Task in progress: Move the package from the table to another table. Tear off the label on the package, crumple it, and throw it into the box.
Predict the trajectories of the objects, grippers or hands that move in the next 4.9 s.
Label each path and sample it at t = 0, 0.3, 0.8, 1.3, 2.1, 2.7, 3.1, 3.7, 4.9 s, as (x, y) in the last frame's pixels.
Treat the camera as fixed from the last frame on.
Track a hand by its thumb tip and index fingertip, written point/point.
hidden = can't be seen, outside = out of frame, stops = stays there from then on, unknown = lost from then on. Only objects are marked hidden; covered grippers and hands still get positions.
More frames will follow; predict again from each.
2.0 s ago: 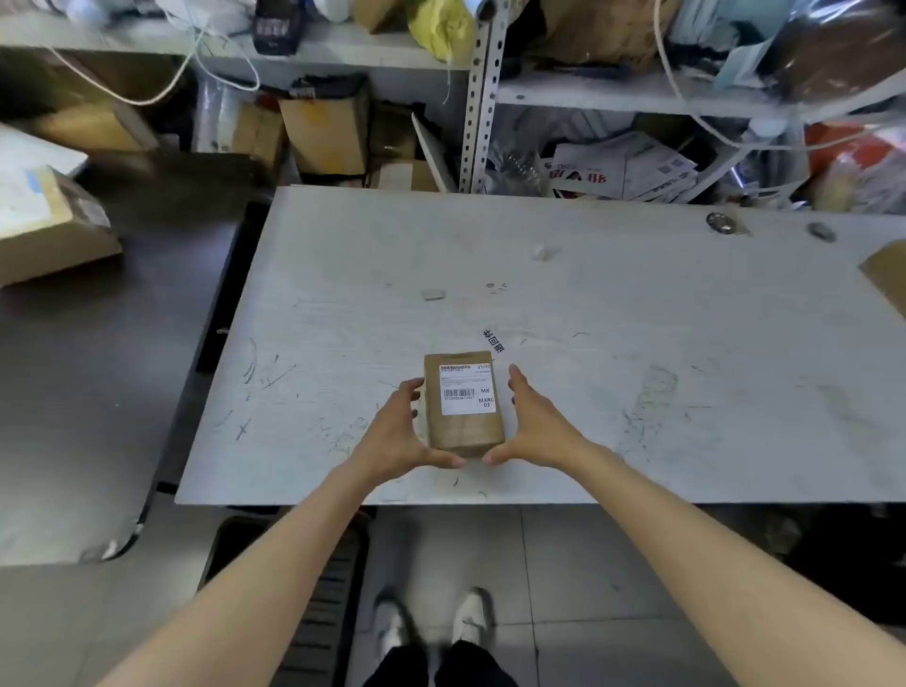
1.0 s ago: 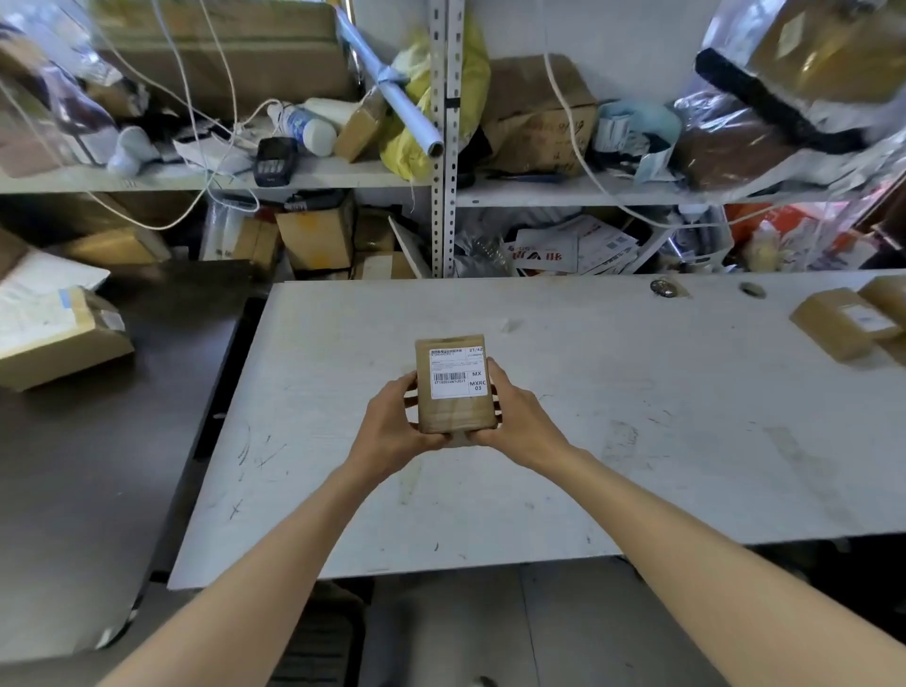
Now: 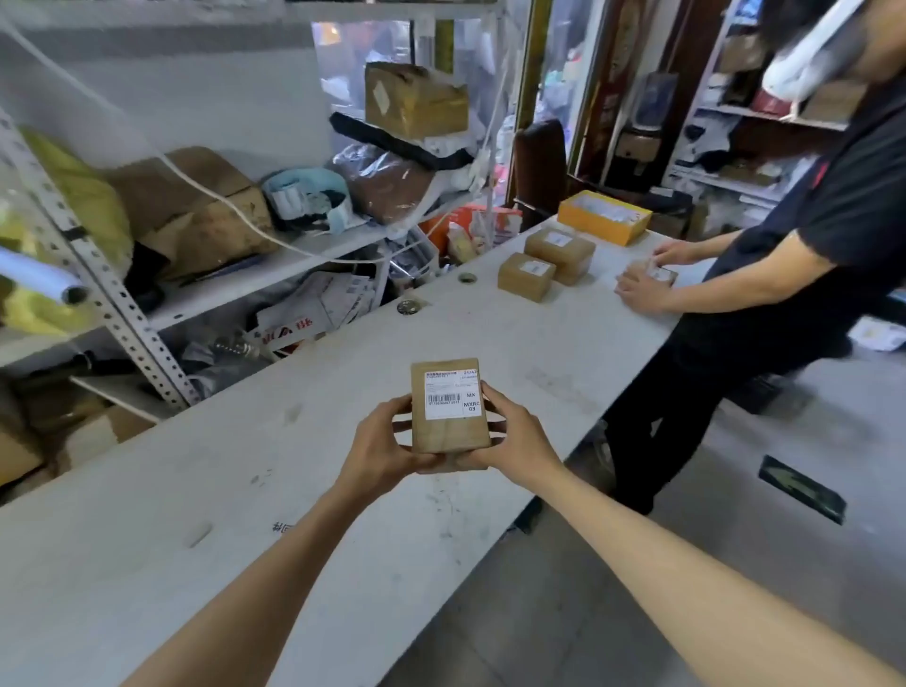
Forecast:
small brown cardboard package: (449, 408) (653, 453) outside hidden hidden hidden hidden hidden hidden
white barcode shipping label: (453, 394) (660, 439) outside hidden hidden hidden hidden hidden hidden
left hand: (445, 460)/(419, 396) (640, 511)/(626, 430) outside unknown
right hand: (453, 454)/(467, 379) (640, 513)/(697, 434) outside unknown

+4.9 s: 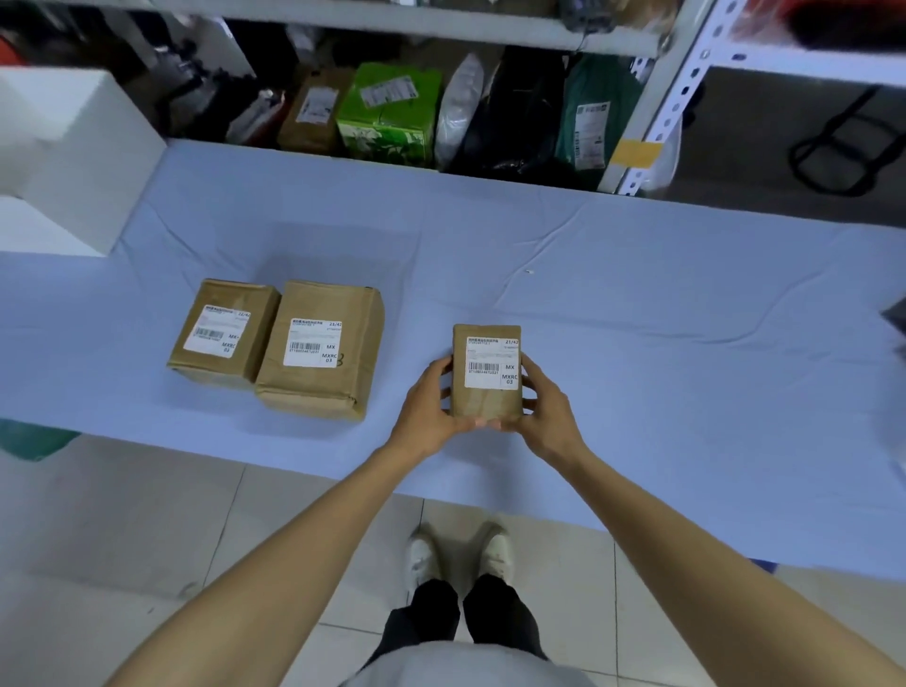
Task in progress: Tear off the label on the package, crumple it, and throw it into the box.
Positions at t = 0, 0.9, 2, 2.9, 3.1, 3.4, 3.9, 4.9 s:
left hand: (489, 423)/(458, 354) (492, 430)/(469, 350) (485, 429)/(465, 349) (471, 397)/(471, 347) (468, 395)/(471, 348) (477, 379)/(470, 344) (473, 377)/(473, 346) (470, 378)/(476, 348)
right hand: (499, 421)/(508, 351) (501, 430)/(509, 361) (489, 435)/(513, 352) (499, 436)/(502, 369) (500, 435)/(500, 369) (503, 437)/(500, 372) stops

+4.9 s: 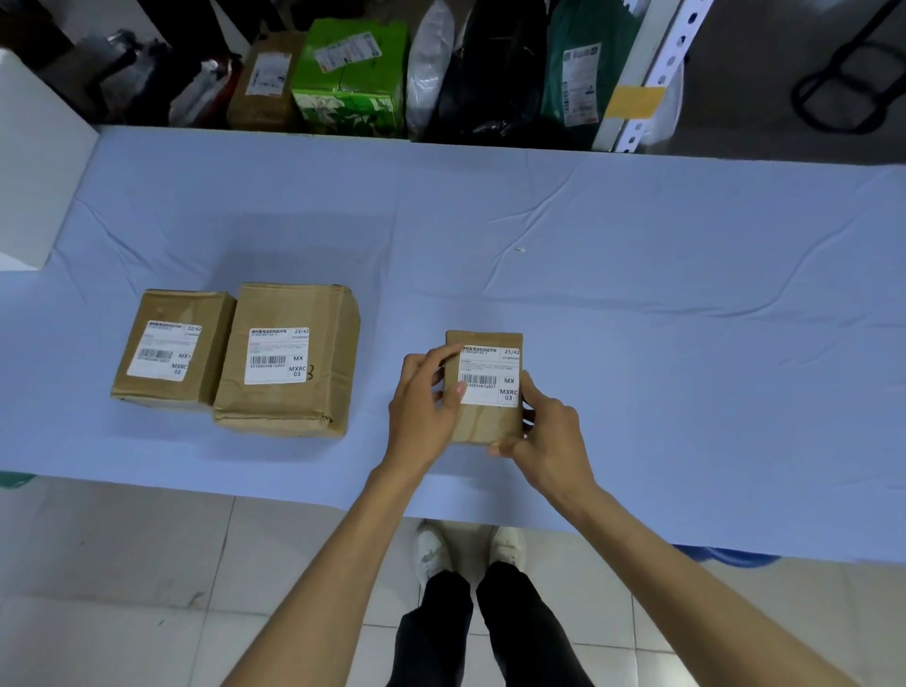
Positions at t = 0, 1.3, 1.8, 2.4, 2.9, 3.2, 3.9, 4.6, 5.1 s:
left hand: (460, 381)/(465, 346) (457, 384)/(460, 341) (461, 382)/(463, 343) (454, 385)/(459, 346) (456, 385)/(476, 360) (459, 385)/(464, 345) (459, 386)/(463, 347) (461, 384)/(464, 347) (462, 338)/(458, 348)

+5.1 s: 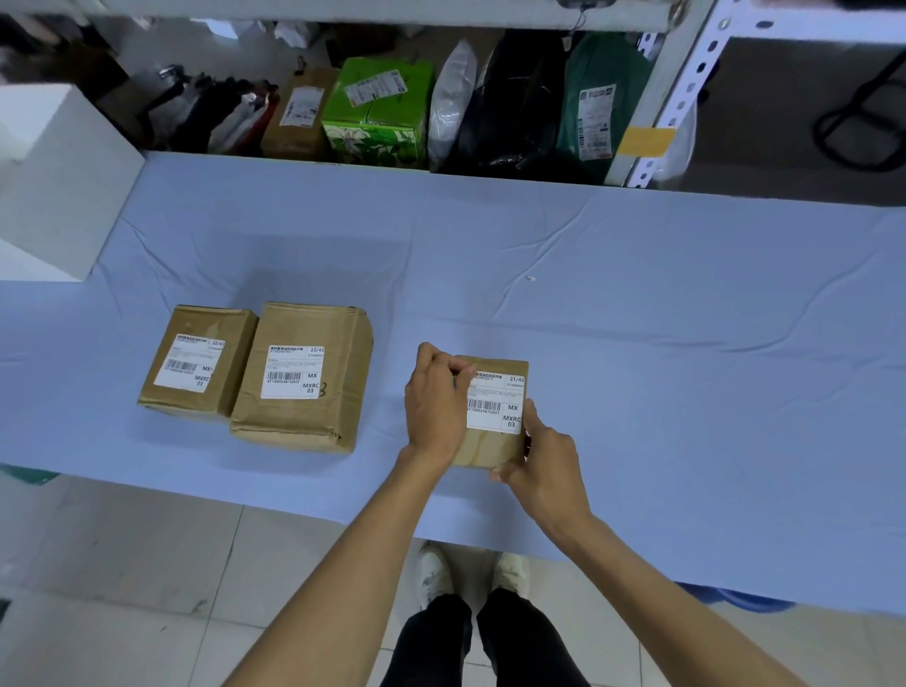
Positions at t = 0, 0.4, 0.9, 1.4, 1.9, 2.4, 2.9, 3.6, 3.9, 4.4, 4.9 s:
left hand: (470, 364)/(465, 374) (465, 365)/(464, 368) (466, 368)/(465, 374) (465, 367)/(463, 377) (467, 374)/(467, 383) (475, 385)/(471, 367) (475, 373)/(473, 381) (464, 393)/(460, 366) (476, 390)/(469, 374) (477, 376)/(473, 378) (476, 376)/(472, 371)
right hand: (504, 471)/(505, 410) (502, 472)/(505, 408) (507, 469)/(503, 410) (507, 474)/(503, 413) (506, 471)/(508, 407) (505, 463)/(509, 404) (504, 467)/(508, 407) (503, 469)/(505, 415) (502, 473)/(506, 395) (501, 476)/(523, 376) (504, 475)/(520, 376)

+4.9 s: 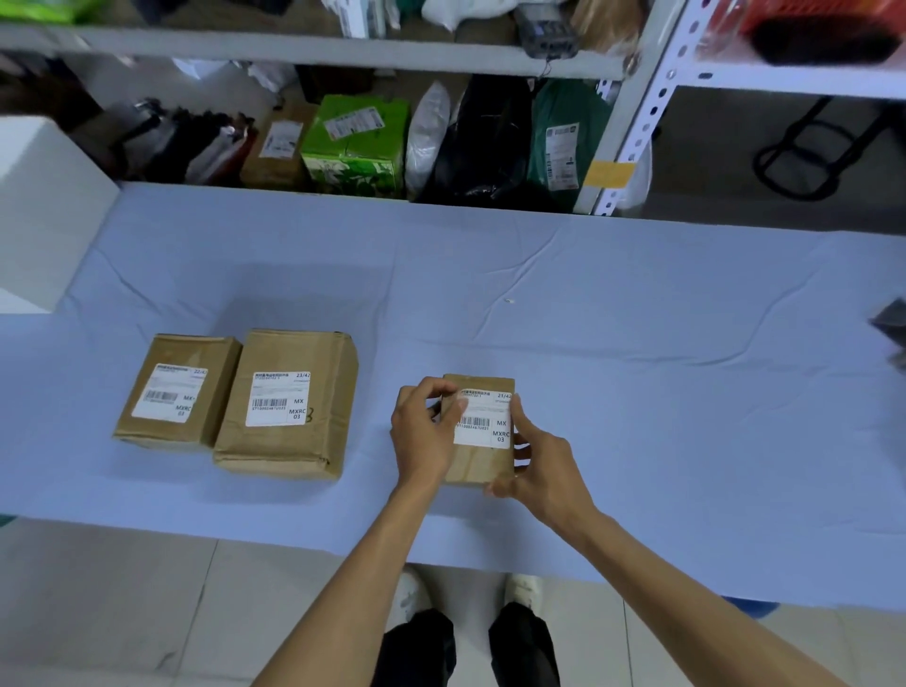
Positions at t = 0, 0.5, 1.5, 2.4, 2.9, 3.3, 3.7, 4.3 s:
right hand: (493, 493)/(505, 395) (491, 491)/(510, 391) (491, 491)/(506, 390) (491, 488)/(511, 390) (493, 496)/(496, 411) (490, 495)/(492, 413) (484, 489)/(503, 408) (490, 493)/(501, 405)

